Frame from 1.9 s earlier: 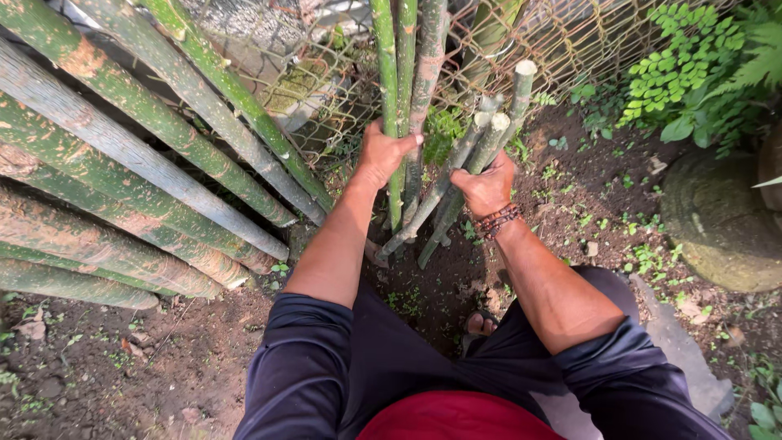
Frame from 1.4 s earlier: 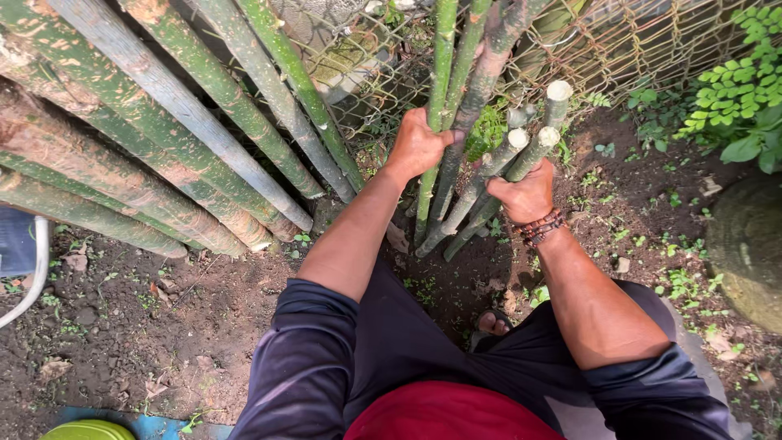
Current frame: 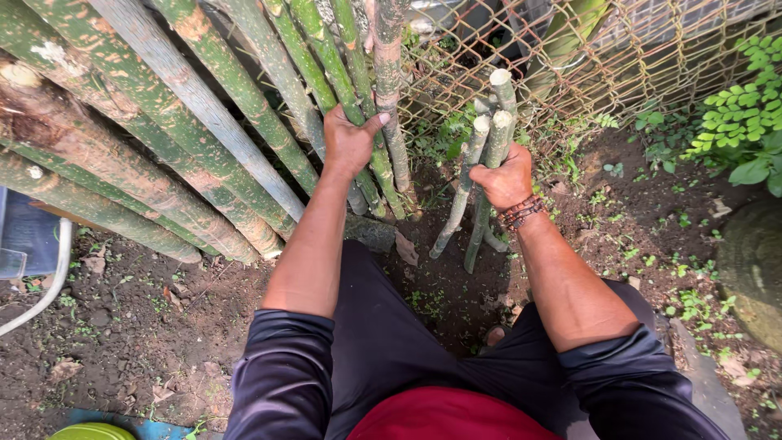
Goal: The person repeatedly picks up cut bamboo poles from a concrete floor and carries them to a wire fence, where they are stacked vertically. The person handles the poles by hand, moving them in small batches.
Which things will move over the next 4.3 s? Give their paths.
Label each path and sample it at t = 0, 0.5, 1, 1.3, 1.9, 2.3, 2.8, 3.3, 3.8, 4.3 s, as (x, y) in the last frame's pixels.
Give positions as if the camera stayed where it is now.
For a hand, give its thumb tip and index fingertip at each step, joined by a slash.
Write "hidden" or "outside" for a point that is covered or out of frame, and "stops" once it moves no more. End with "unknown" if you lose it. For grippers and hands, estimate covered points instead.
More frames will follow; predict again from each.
bunch of long thin green poles: (360, 92) (357, 83) (358, 72) (348, 68) (344, 63) stops
bunch of short gray-green sticks: (485, 165) (471, 125) (465, 115) (449, 107) (442, 117) (457, 104) (458, 102) (459, 105) (465, 106) (458, 104)
left hand: (386, 117)/(378, 102) (386, 120)/(380, 106) (389, 112)/(364, 91) (392, 144)/(338, 115) (442, 125)/(413, 99) (457, 108)/(435, 102) (455, 95)/(442, 93) (449, 101)/(426, 88) (446, 122)/(411, 91) (416, 159)/(399, 137)
right hand: (472, 167)/(471, 152) (456, 121)/(452, 104) (447, 117)/(453, 104) (447, 110)/(461, 103) (439, 127)/(451, 114) (454, 117)/(458, 105) (455, 118)/(459, 107) (465, 112)/(475, 97) (486, 93)/(502, 80) (459, 116)/(486, 86)

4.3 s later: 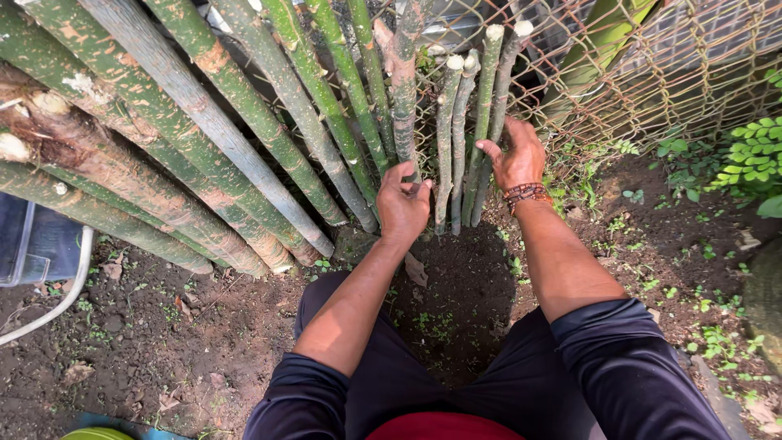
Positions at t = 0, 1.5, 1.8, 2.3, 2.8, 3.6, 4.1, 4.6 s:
left hand: (428, 185)/(411, 162) (386, 208)/(369, 194) (389, 212)/(372, 194) (382, 220)/(359, 193) (350, 310)/(315, 273) outside unknown
right hand: (473, 143)/(502, 115) (404, 166)/(410, 146) (395, 174)/(419, 154) (396, 191)/(431, 135) (397, 247)/(422, 222) outside unknown

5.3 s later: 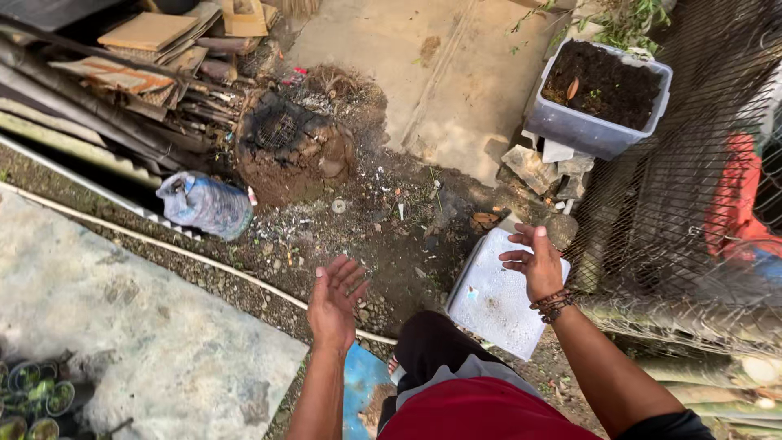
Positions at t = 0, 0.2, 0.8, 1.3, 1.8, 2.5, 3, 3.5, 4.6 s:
left hand: (320, 270)/(345, 258) (324, 201)/(349, 197) outside outside outside outside outside outside outside
right hand: (545, 227)/(518, 227) (529, 188)/(506, 192) outside outside outside outside outside outside outside

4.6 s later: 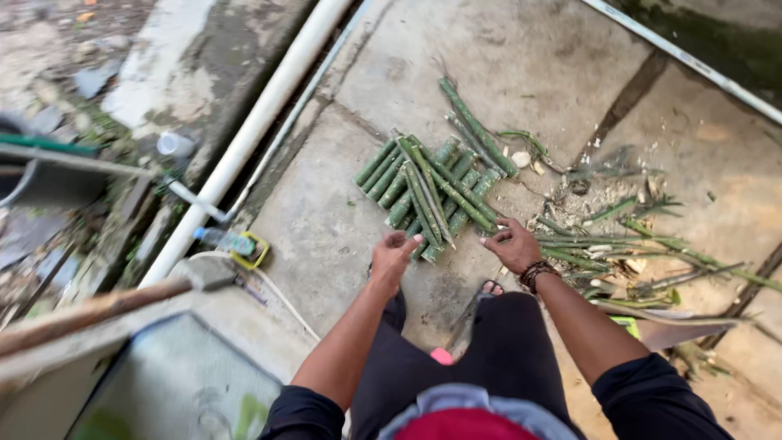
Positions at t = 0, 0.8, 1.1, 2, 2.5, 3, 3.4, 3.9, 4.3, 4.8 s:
bunch of thin green cuttings: (434, 189) (425, 193) (456, 169) (503, 156) stops
thick green speckled log: (437, 220) (437, 220) (437, 220) (437, 220) (437, 220) (442, 219) (445, 216) (445, 213) (436, 235) (461, 263)
thick green speckled log: (462, 215) (462, 215) (462, 215) (462, 215) (462, 215) (461, 219) (467, 228) (468, 236) (461, 238) (501, 289)
left hand: (417, 239)/(405, 234) (432, 205)/(428, 201) (464, 186)/(460, 180) (489, 174)/(476, 166) (455, 192)/(449, 188) (434, 218)/(425, 204) (432, 234)/(431, 218) (437, 237)/(430, 222) (448, 245)/(441, 240) (467, 299)/(468, 276)
right hand: (481, 245)/(497, 225) (453, 206)/(461, 179) (475, 192)/(482, 167) (516, 181)/(526, 172) (515, 200)/(519, 197) (450, 220)/(476, 215) (461, 230)/(468, 226) (461, 230)/(457, 233) (459, 225)/(455, 228) (515, 280)/(501, 282)

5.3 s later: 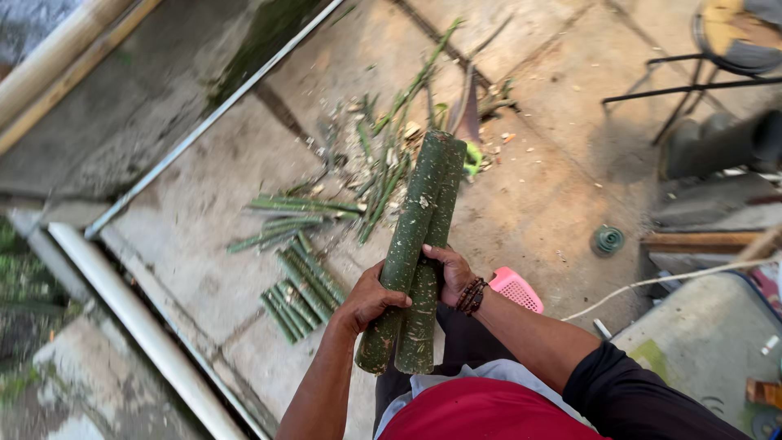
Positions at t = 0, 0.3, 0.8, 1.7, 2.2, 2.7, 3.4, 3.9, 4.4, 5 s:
thick green speckled log: (403, 251) (542, 184) outside outside outside outside outside outside outside outside
thick green speckled log: (431, 257) (552, 206) outside outside outside outside outside outside outside outside
left hand: (407, 300)/(406, 268) (516, 238)/(516, 203) (748, 36)/(733, 12) outside outside outside outside outside outside outside
right hand: (425, 245)/(410, 247) (549, 193)/(524, 190) outside outside outside outside outside outside outside outside

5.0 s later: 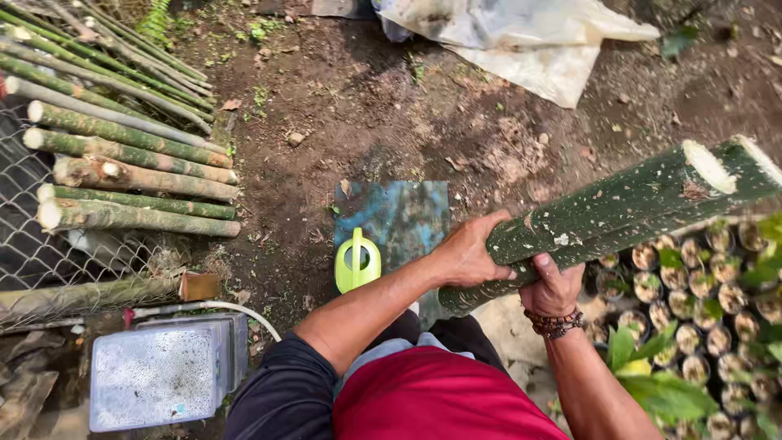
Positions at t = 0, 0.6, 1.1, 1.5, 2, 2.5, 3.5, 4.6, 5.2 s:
thick green speckled log: (586, 214) outside outside outside (150, 54) (208, 149) (189, 209) (182, 208) (175, 203)
thick green speckled log: (617, 232) outside outside outside outside (191, 117) (186, 186) (181, 189) (176, 189)
left hand: (514, 277)/(515, 232) (438, 6)/outside outside outside (166, 45)/(159, 66) (219, 145)/(216, 155) (208, 202)/(200, 213) (204, 204)/(195, 216) (203, 186)/(188, 207)
right hand: (543, 252)/(553, 222) outside outside outside (159, 38)/(154, 41) (227, 134)/(216, 136) (209, 199)/(198, 189) (206, 201)/(195, 185) (215, 183)/(210, 179)

